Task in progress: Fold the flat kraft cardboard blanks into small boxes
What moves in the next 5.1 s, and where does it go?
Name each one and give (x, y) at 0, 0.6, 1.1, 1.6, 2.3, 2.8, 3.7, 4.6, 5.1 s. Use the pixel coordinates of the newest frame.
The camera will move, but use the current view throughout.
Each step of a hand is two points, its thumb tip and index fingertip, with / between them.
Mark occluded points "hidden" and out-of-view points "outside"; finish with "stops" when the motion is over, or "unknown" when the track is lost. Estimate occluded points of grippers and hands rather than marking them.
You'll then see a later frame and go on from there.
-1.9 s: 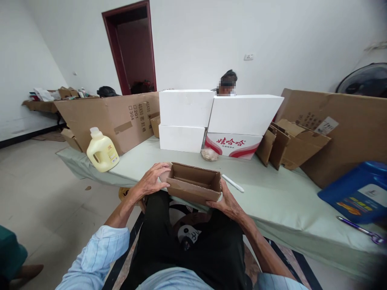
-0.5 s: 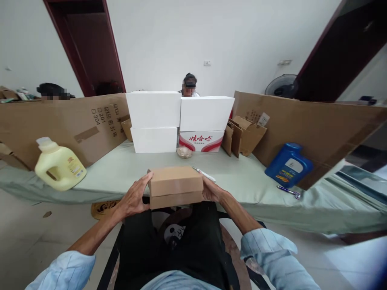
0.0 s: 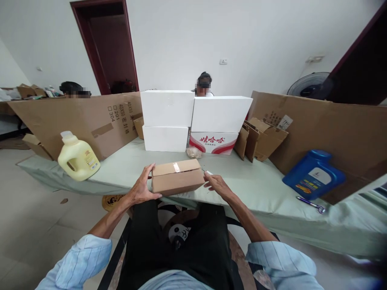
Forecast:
white utility knife: (207, 172) (212, 175) (216, 165) (185, 177) (187, 175) (186, 171) (220, 165) (222, 183) (222, 183)
left hand: (161, 195)/(155, 163) (160, 195)/(158, 170) (160, 194)/(161, 174) stops
right hand: (205, 172)/(202, 180) (215, 183)/(216, 182) (224, 169)/(221, 176) (201, 178)/(203, 181) (201, 176)/(200, 178) (199, 171)/(199, 172) (225, 169)/(225, 169) (192, 179)/(190, 178) (189, 177)/(188, 180)

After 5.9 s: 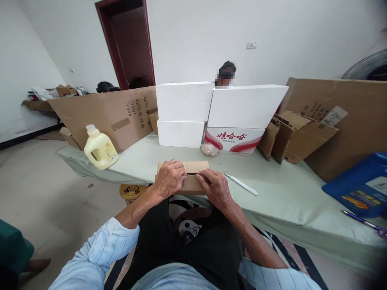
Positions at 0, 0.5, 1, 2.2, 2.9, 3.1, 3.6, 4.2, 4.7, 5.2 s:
left hand: (185, 175)/(184, 180) (184, 177)/(183, 184) (177, 161)/(174, 164) (183, 164)/(179, 165) (182, 165)/(181, 167) (182, 165)/(181, 168) (182, 166)/(183, 164) (182, 174)/(181, 174) (183, 172)/(181, 178) (181, 167)/(181, 172)
right hand: (198, 175)/(197, 179) (198, 174)/(198, 178) (198, 176)/(198, 179) (198, 180)/(200, 186) (198, 180)/(199, 186) (198, 180)/(199, 186) (198, 180)/(199, 185) (198, 180)/(199, 185) (198, 180)/(199, 186) (198, 183)/(197, 174)

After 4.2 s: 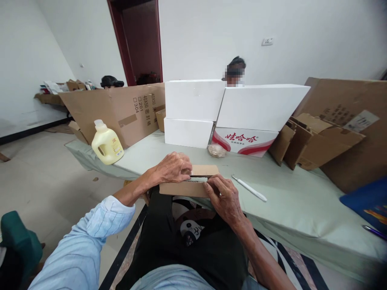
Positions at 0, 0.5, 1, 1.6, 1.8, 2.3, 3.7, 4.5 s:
small kraft cardboard box: (189, 180) (189, 180) (189, 183) (188, 186) (188, 186) (192, 186) (197, 184) (189, 179)
strip of clear tape: hidden hidden (189, 168) (183, 159) (185, 155) (207, 145) hidden hidden
left hand: (188, 175)/(187, 175) (190, 173)/(187, 179) (189, 167)/(188, 173) (184, 155)/(183, 158) (186, 151)/(185, 154) (205, 143)/(205, 146) (216, 147)/(221, 147) (169, 172)/(180, 168)
right hand: (206, 183)/(207, 188) (206, 183)/(206, 188) (206, 185)/(205, 176) (206, 191)/(204, 179) (206, 191)/(204, 180) (209, 193)/(206, 183) (211, 193)/(207, 183) (208, 186)/(205, 176)

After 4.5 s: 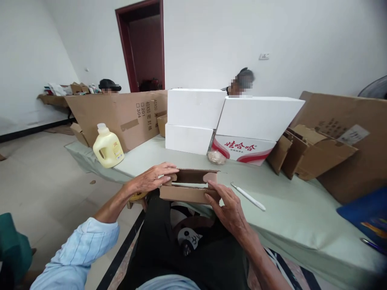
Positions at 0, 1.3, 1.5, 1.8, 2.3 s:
left hand: (170, 177)/(181, 174) (161, 198)/(163, 170) (162, 194)/(160, 166) (165, 189)/(158, 163) (168, 174)/(152, 160)
right hand: (208, 193)/(205, 183) (212, 195)/(215, 184) (212, 193)/(215, 183) (211, 188)/(220, 173) (208, 196)/(207, 193)

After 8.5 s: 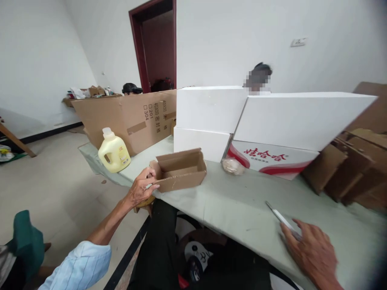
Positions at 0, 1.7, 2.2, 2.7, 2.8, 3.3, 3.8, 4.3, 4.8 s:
white utility knife: (284, 222) (291, 237) stops
small kraft cardboard box: (178, 171) (204, 204) (205, 202) (205, 201) (205, 200) (205, 198) (205, 207) (211, 217) (208, 202)
left hand: (157, 183)/(155, 187) (191, 216)/(186, 219) (173, 212)/(168, 221) (107, 218)/(106, 223) (106, 221)/(109, 217) (156, 217)/(159, 197) (175, 220)/(178, 201) (181, 233)/(186, 195) (177, 216)/(183, 182)
right hand: (279, 223)/(283, 215) (220, 232)/(235, 199) (220, 232)/(237, 198) (219, 230)/(236, 197) (219, 230)/(236, 197) (220, 226)/(237, 195) (234, 214)/(228, 208) (240, 215)/(228, 216) (246, 207)/(243, 223)

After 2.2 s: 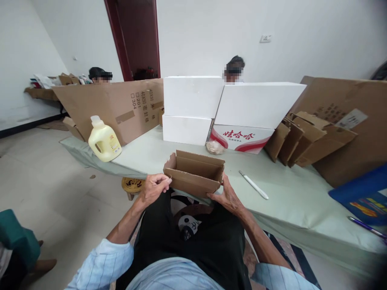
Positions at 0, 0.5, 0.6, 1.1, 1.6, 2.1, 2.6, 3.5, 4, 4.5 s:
white utility knife: (255, 185) (255, 185) (255, 185) (255, 185) (255, 185) (255, 185) (255, 185) (252, 177) (223, 171) (216, 171)
small kraft cardboard box: (195, 174) (195, 173) (194, 173) (194, 171) (195, 177) (200, 182) (197, 171) (192, 171) (194, 172) (194, 173)
left hand: (170, 179)/(167, 187) (108, 200)/(108, 205) (107, 203)/(109, 200) (155, 192)/(156, 175) (171, 191)/(174, 173) (177, 195)/(180, 165) (173, 184)/(177, 156) (172, 185)/(175, 164) (173, 189)/(179, 168) (174, 188)/(180, 168)
right hand: (207, 192)/(219, 166) (207, 191)/(218, 166) (207, 191)/(218, 166) (207, 187)/(219, 165) (217, 177)/(213, 176) (221, 177)/(213, 181) (225, 169)/(223, 182) (254, 181)/(252, 184) (224, 171)/(221, 173) (217, 171)/(215, 174)

